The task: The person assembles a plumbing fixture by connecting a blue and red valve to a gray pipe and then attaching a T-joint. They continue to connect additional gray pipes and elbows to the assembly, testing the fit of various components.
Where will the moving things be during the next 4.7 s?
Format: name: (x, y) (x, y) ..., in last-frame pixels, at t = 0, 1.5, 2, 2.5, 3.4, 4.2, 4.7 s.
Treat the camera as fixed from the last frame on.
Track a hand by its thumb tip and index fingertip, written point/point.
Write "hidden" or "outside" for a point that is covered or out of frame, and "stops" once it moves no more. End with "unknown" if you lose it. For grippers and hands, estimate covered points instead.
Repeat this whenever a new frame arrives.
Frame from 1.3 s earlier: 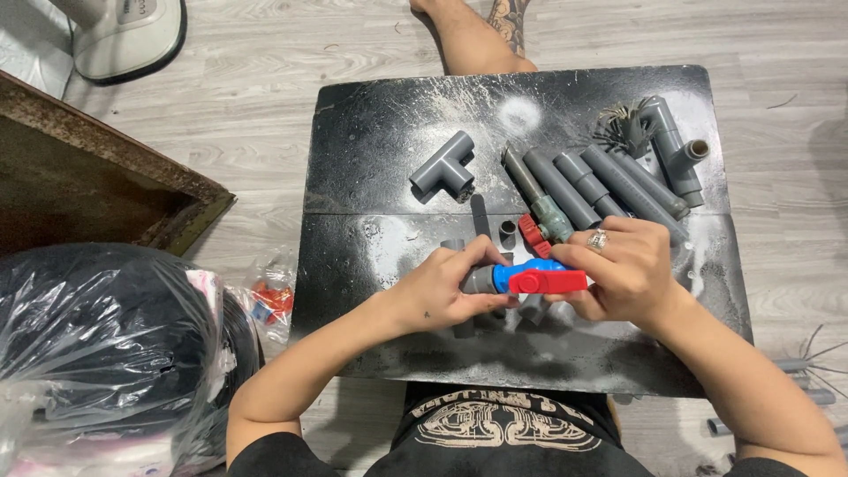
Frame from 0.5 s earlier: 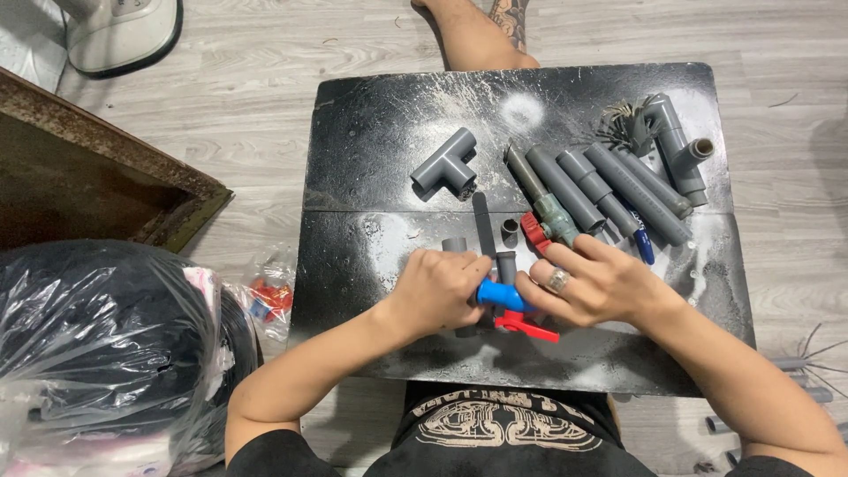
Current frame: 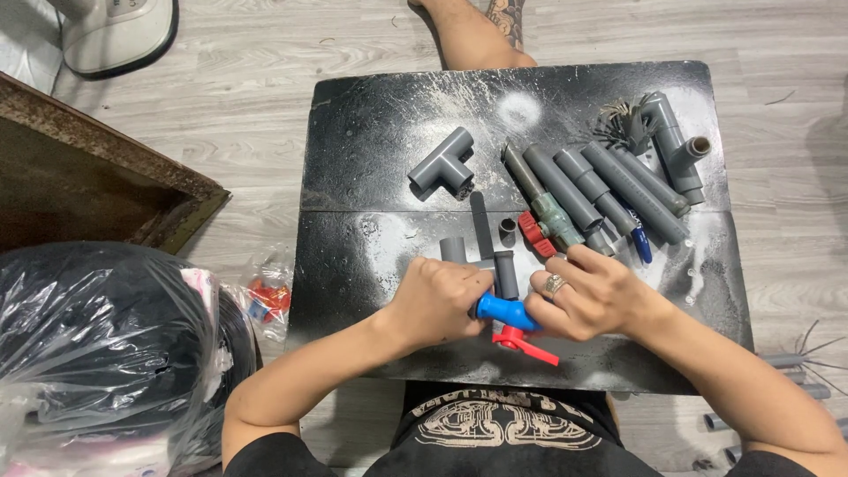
blue faucet with red handle: (507, 314) (498, 237) (435, 192) (445, 189) (428, 180) (366, 192) (373, 192)
short gray threaded coupling: (473, 309) (442, 198) hidden hidden (456, 197) (438, 185) (448, 199)
gray T-joint with pipe stub: (456, 253) (456, 253) (456, 253) (456, 253) (465, 271) (534, 167) (546, 201)
left hand: (490, 311)/(483, 291) (473, 225)/(468, 191) (444, 211)/(415, 145) (457, 223)/(437, 158) (461, 205)/(444, 176) (461, 199)/(408, 147) (475, 219)/(437, 179)
right hand: (522, 308)/(541, 300) (522, 279)/(521, 237) (528, 264)/(521, 230) (503, 315)/(498, 283) (489, 326)/(497, 285) (550, 203)/(543, 200) (542, 213)/(528, 208)

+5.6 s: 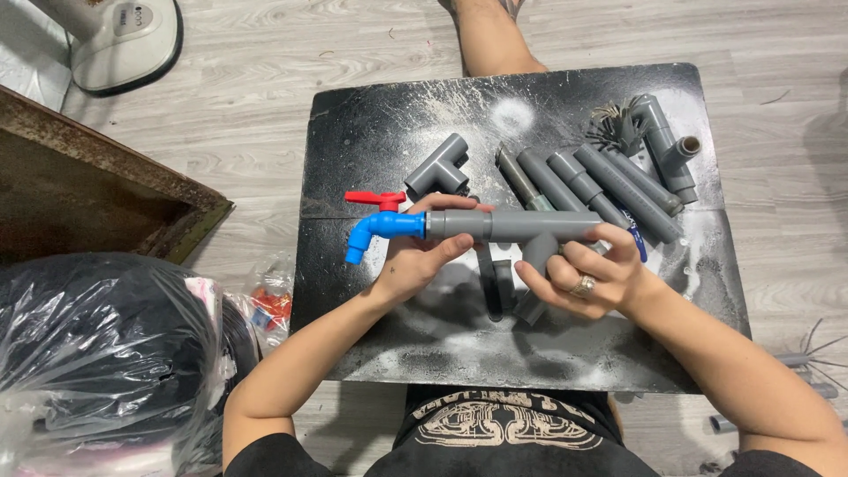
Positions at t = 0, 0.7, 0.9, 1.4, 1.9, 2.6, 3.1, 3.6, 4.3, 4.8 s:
blue faucet with red handle: (382, 223) (371, 217) (350, 211) (364, 217) (376, 218) (384, 224) (386, 229) (409, 184) (364, 269) (349, 261)
short gray threaded coupling: (453, 225) (441, 216) (417, 202) (434, 208) (447, 217) (453, 227) (456, 233) (477, 195) hidden hidden
gray T-joint with pipe stub: (542, 231) (533, 219) (550, 203) (538, 208) (530, 220) (526, 231) (528, 239) (549, 213) (511, 246) (468, 195)
left hand: (472, 236)/(474, 201) (457, 230)/(453, 196) (432, 209)/(429, 179) (450, 217)/(447, 188) (467, 232)/(461, 199) (483, 245)/(473, 205) (490, 251)/(476, 213) (500, 262)/(488, 252) (495, 263)/(481, 219) (461, 222)/(434, 189)
right hand: (535, 266)/(525, 269) (546, 210)/(547, 198) (572, 184)/(567, 179) (560, 197)/(555, 190) (555, 209)/(538, 195) (559, 226)/(522, 209) (559, 236)/(519, 219) (580, 220)/(550, 188) (546, 241)/(543, 205) (566, 198)/(583, 153)

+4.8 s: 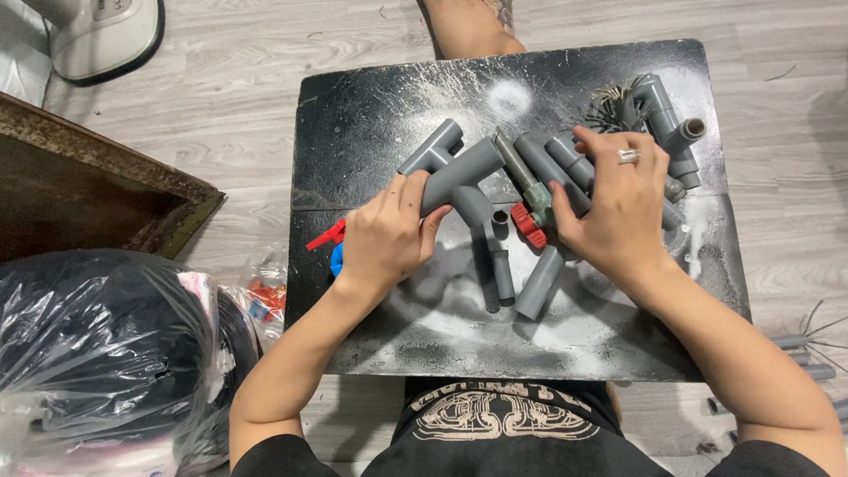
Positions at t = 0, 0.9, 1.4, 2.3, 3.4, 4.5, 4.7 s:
blue faucet with red handle: (335, 250) (331, 265) (371, 299) (392, 301) (389, 304) stops
gray T-joint with pipe stub: (458, 179) (422, 155) (413, 149) (422, 155) stops
long gray pipe: (670, 217) (670, 217) (670, 217) (670, 217) (670, 217) (603, 150) (608, 147)
medium gray pipe: (551, 174) (548, 171) (515, 184) (545, 167) stops
left hand: (451, 208)/(423, 173) (420, 183)/(397, 154) (407, 176)/(390, 120) (422, 188)/(440, 137) (416, 193)/(430, 140) (421, 194)/(435, 144) (424, 196)/(433, 144)
right hand: (560, 181)/(578, 132) (557, 192)/(565, 163) (538, 214)/(532, 177) (566, 188)/(559, 175) (578, 175)/(584, 165) (613, 173)/(625, 149) (617, 173)/(631, 149)

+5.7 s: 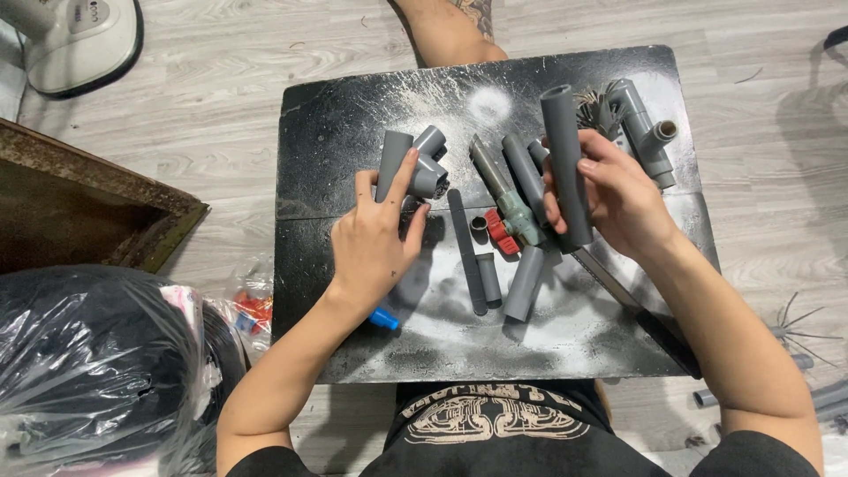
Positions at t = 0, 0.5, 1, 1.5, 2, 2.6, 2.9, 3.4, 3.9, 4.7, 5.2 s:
blue faucet with red handle: (382, 318) (384, 322) (389, 323) (391, 323) (387, 335) (386, 335) (385, 350) (391, 354) (405, 361) (360, 331) (326, 296)
short gray threaded coupling: hidden hidden hidden hidden hidden (391, 294) (390, 295) (394, 301) (405, 307) (374, 281) (349, 260)
gray T-joint with pipe stub: (399, 167) (394, 170) (394, 176) (393, 183) (398, 195) (400, 199) (397, 207) (399, 217) (405, 222) (403, 211) (402, 202)
long gray pipe: (567, 168) (562, 175) (519, 193) (515, 199) (509, 219) (516, 213) (511, 222) (507, 228) (516, 229) (502, 244) (475, 264)
left hand: (425, 210)/(414, 153) (452, 225)/(411, 158) (443, 215)/(419, 160) (438, 215)/(419, 166) (450, 229)/(433, 187) (423, 214)/(360, 134) (422, 203)/(405, 160) (436, 227)/(419, 208) (433, 226)/(419, 214) (411, 186)/(418, 182) (413, 176)/(408, 197)
right hand: (584, 162)/(551, 147) (564, 179)/(578, 152) (521, 215)/(537, 177) (511, 209)/(509, 194) (504, 224)/(496, 203) (513, 218)/(508, 196) (507, 228)/(498, 206) (505, 230)/(492, 211) (508, 237)/(502, 216) (652, 122)/(676, 83) (643, 133)/(684, 97)

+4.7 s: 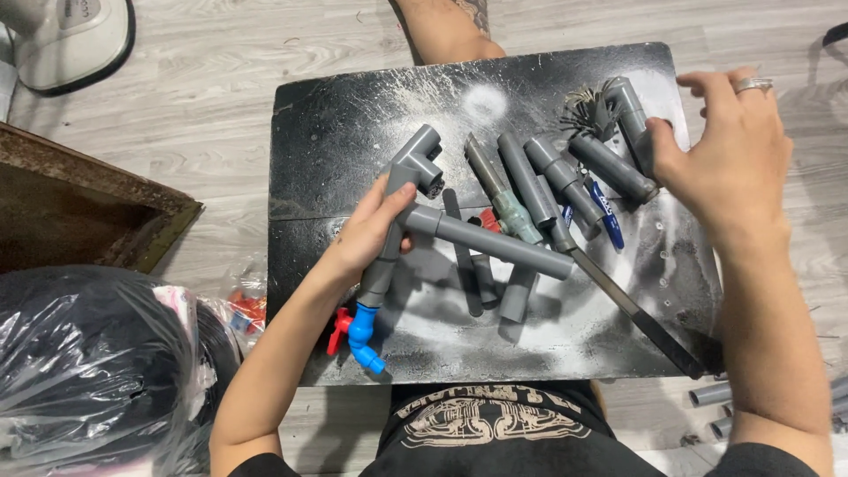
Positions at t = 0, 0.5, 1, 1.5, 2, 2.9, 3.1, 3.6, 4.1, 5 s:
blue faucet with red handle: (360, 334) (326, 299) (298, 269) (298, 247) (303, 249) (307, 250) (306, 250) (303, 252) (303, 252) (284, 272)
short gray threaded coupling: (375, 284) (350, 263) (340, 249) (330, 236) (337, 238) (339, 240) (338, 241) (337, 242) (338, 244) (318, 256)
gray T-joint with pipe stub: (404, 212) (403, 203) (413, 210) (418, 213) (424, 224) (426, 229) (425, 230) (426, 231) (428, 234) (400, 230)
long gray pipe: (505, 246) (477, 266) (451, 298) (433, 311) (436, 320) (437, 326) (437, 325) (435, 330) (437, 334) (423, 325)
medium gray pipe: (527, 179) (527, 179) (519, 175) (541, 117) (520, 164) (514, 208) (512, 202) (509, 206) (515, 208) (463, 199)
left hand: (412, 187)/(419, 182) (415, 178)/(409, 198) (437, 231)/(424, 187) (429, 233)/(434, 190) (447, 235)/(444, 197) (451, 238)/(452, 201) (451, 234)/(454, 197) (449, 237)/(454, 199) (454, 240)/(459, 202) (436, 226)/(409, 214)
right hand: (656, 123)/(682, 84) (647, 133)/(689, 97) (528, 208)/(537, 170) (573, 150)/(559, 125) (540, 215)/(530, 145) (531, 223)/(507, 202) (517, 220)/(531, 178) (511, 223)/(527, 197) (505, 231)/(522, 203) (545, 161)/(548, 163)

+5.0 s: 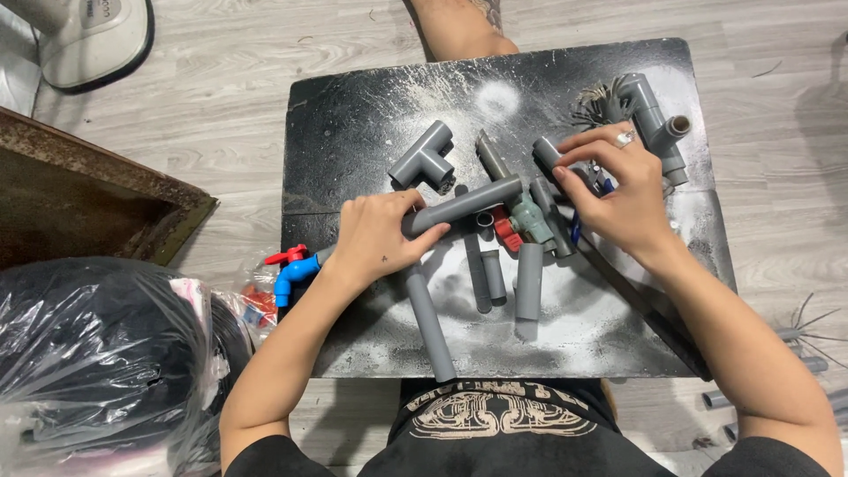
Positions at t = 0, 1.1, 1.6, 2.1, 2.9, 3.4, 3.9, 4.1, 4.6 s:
gray elbow and tee pipe assembly: (655, 127) (655, 127) (655, 127) (655, 127) (648, 121) (684, 87) (692, 103) (694, 111) (677, 106)
left hand: (443, 228)/(417, 215) (439, 220)/(427, 201) (439, 220)/(427, 200) (441, 218)/(426, 194) (439, 219)/(423, 195) (439, 220)/(423, 196) (436, 220)/(420, 197) (436, 221)/(417, 203) (436, 222)/(415, 207)
right hand: (554, 163)/(558, 165) (541, 244)/(513, 233) (541, 237)/(513, 222) (604, 160)/(603, 141) (654, 136)/(691, 85) (676, 101)/(700, 95) (661, 98)/(678, 94) (664, 99)/(684, 95) (622, 124)/(663, 95)

